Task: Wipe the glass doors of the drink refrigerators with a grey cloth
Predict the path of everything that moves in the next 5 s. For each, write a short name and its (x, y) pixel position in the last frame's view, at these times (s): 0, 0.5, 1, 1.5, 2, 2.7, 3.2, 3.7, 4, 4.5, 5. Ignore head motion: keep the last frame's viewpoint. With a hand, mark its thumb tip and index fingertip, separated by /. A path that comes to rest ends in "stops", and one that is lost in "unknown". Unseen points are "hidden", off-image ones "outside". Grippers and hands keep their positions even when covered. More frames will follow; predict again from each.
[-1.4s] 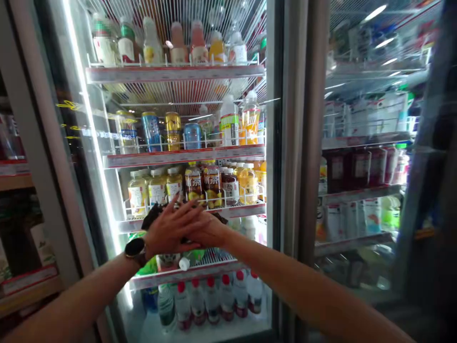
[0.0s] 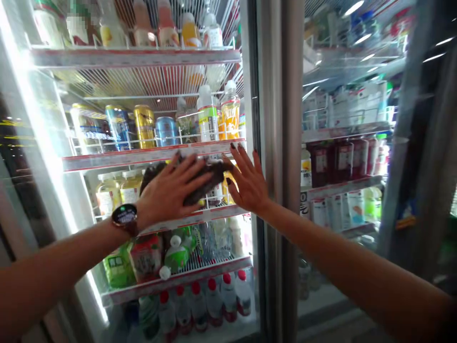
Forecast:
dark grey cloth: (187, 179) (127, 147) (127, 270) (164, 264) (107, 215) (116, 212) (138, 275) (184, 232) (140, 269) (194, 272) (166, 236)
left hand: (199, 203)/(208, 175) (142, 176)/(154, 155) (133, 287)/(153, 277) (167, 286)/(181, 267) (132, 232)/(128, 206) (136, 232)/(147, 209) (144, 292)/(165, 281) (193, 258)/(203, 234) (150, 286)/(165, 275) (198, 288)/(210, 270) (177, 251)/(177, 228)
right hand: (228, 180)/(225, 155) (229, 182)/(224, 158) (224, 203)/(221, 178) (219, 220)/(221, 195) (221, 250)/(222, 231) (221, 251)/(222, 232) stops

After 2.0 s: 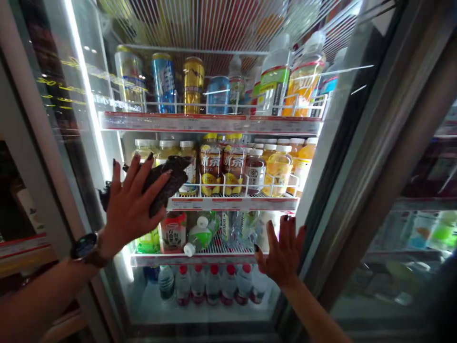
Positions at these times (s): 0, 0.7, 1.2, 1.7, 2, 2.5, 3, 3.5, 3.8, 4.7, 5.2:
dark grey cloth: (149, 183) (159, 181) (169, 248) (223, 216) (172, 243) (225, 258) (204, 216) (158, 226) (216, 230) (206, 278) (198, 214)
left hand: (170, 205)/(175, 176) (175, 207)/(194, 184) (174, 266)/(197, 260) (230, 245)/(249, 223) (182, 262)/(199, 255) (228, 274)/(245, 260) (213, 234)/(222, 211) (170, 245)/(184, 230) (222, 248)/(236, 230) (209, 288)/(225, 286) (202, 235)/(221, 215)

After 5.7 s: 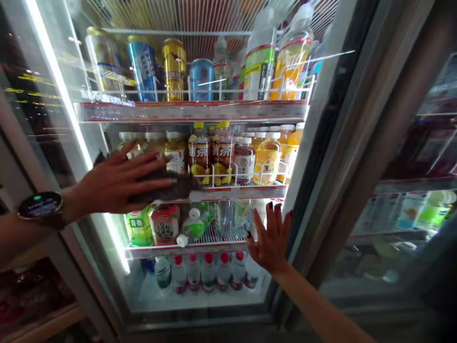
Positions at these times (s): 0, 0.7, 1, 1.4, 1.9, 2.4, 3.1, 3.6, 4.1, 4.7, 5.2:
dark grey cloth: (149, 179) (156, 152) (203, 153) (180, 206) (208, 239) (202, 205) (270, 127) (289, 43) outside hidden hidden
left hand: (154, 204)/(172, 188) (158, 177)/(179, 159) (209, 185)/(231, 157) (180, 232)/(205, 218) (203, 256)/(221, 244) (197, 220)/(211, 206) (147, 190)/(161, 177) unknown
right hand: (248, 232)/(254, 213) (248, 232)/(255, 214) (249, 232)/(255, 214) (249, 232)/(255, 213) (250, 233)/(255, 215) (197, 250)/(180, 233) (256, 154)/(255, 131) (266, 108)/(250, 65) outside unknown

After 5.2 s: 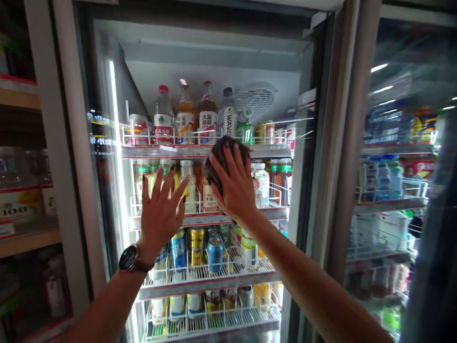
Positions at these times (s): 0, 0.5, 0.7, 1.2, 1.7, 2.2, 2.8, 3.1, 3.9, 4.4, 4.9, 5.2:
dark grey cloth: (227, 167) (237, 210) (285, 213) (270, 211) (233, 225) (198, 215) (217, 233) (207, 213) (202, 187) (210, 175) (208, 263) (199, 193)
left hand: (182, 199)/(189, 177) (182, 233)/(191, 213) (186, 235)/(194, 215) (185, 236)/(193, 218) (185, 236)/(194, 219) (196, 253)/(183, 213) (223, 255)/(233, 233) (205, 229)/(221, 218) (205, 202)/(217, 185) (207, 184)/(224, 177) (204, 274)/(216, 274) (198, 211)/(212, 199)
right hand: (211, 183)/(208, 157) (224, 232)/(224, 208) (268, 214)/(284, 193) (252, 221)/(265, 199) (220, 243)/(224, 220) (185, 243)/(191, 219) (253, 222)/(258, 201) (255, 223)/(259, 201) (246, 234)/(248, 212) stops

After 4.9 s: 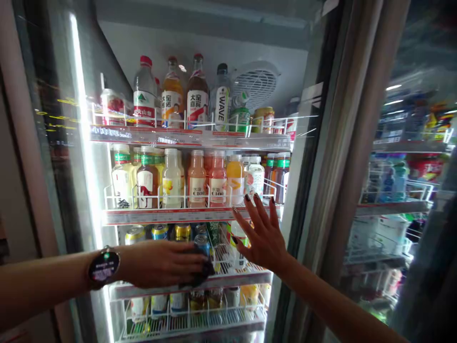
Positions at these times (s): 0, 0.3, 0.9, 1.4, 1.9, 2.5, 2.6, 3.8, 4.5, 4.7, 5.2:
dark grey cloth: (186, 265) (176, 186) (144, 187) (157, 209) (167, 282) (197, 271) (211, 236) (241, 142) (221, 175) (190, 250) (249, 217)
left hand: (179, 277)/(193, 277) (175, 206)/(190, 192) (157, 208)/(161, 179) (157, 228)/(174, 212) (161, 288)/(185, 286) (191, 278)/(213, 276) (200, 248)/(223, 242) (145, 227)/(153, 209) (145, 230)/(146, 211) (146, 239)/(148, 222) (170, 247)/(177, 231)
right hand: (234, 234)/(234, 211) (234, 234)/(234, 212) (235, 236)/(234, 214) (236, 235)/(235, 214) (234, 235)/(235, 214) (242, 236)/(248, 211) (242, 238)/(249, 212) (231, 160)/(235, 141) (211, 193)/(199, 171) (177, 263)/(158, 250) (231, 227)/(238, 207)

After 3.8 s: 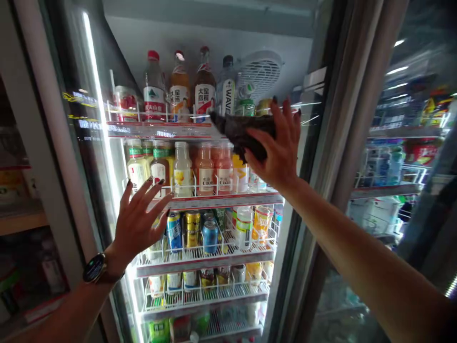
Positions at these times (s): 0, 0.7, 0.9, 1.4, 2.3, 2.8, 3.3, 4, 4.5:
dark grey cloth: (250, 133) (234, 164) (205, 231) (257, 200) (272, 223) (238, 199) (243, 189) (250, 231) (256, 240)
left hand: (167, 213)/(176, 196) (165, 215)/(169, 197) (167, 224)/(171, 207) (187, 230)/(195, 214) stops
right hand: (241, 150)/(244, 132) (223, 181)/(215, 161) (193, 244)/(178, 232) (240, 210)/(248, 192) (257, 235)/(264, 217) (221, 210)/(220, 190) (227, 199)/(226, 177) (233, 235)/(233, 216) (243, 239)/(245, 220)

